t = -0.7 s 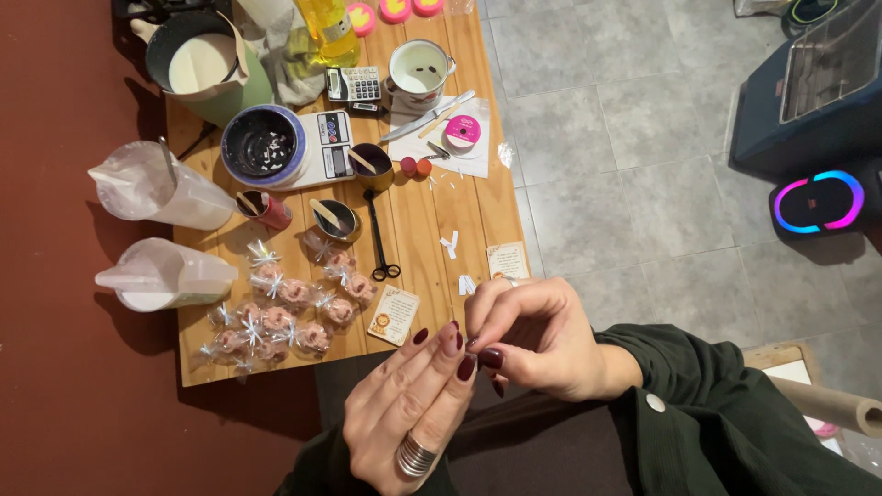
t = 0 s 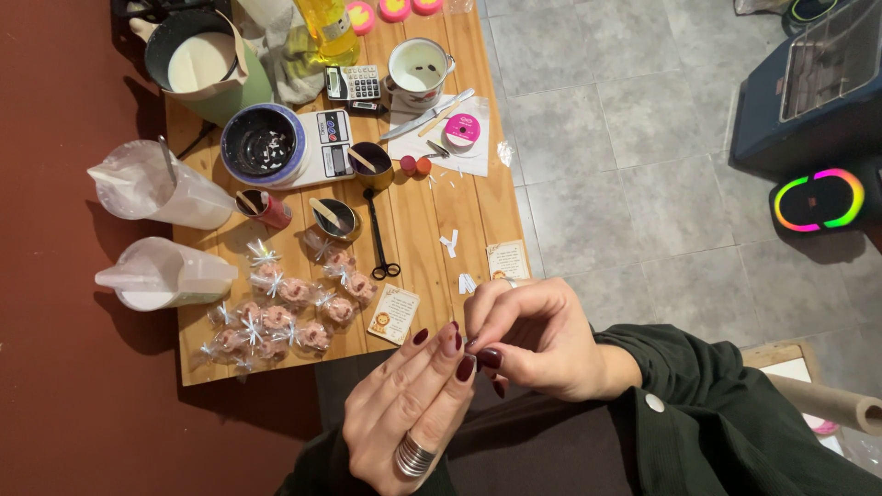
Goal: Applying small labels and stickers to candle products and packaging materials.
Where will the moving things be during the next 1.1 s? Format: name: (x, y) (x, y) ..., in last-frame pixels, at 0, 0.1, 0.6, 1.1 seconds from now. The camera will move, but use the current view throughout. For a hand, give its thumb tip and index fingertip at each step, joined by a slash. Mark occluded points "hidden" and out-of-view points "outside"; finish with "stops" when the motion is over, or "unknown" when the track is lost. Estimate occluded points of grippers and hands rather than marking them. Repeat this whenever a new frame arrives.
left hand: (470, 375)/(462, 361) (471, 374)/(462, 360) (454, 361)/(444, 347) (451, 363)/(445, 348)
right hand: (491, 351)/(484, 355) (491, 352)/(484, 355) (471, 353)/(490, 338) (475, 357)/(487, 342)

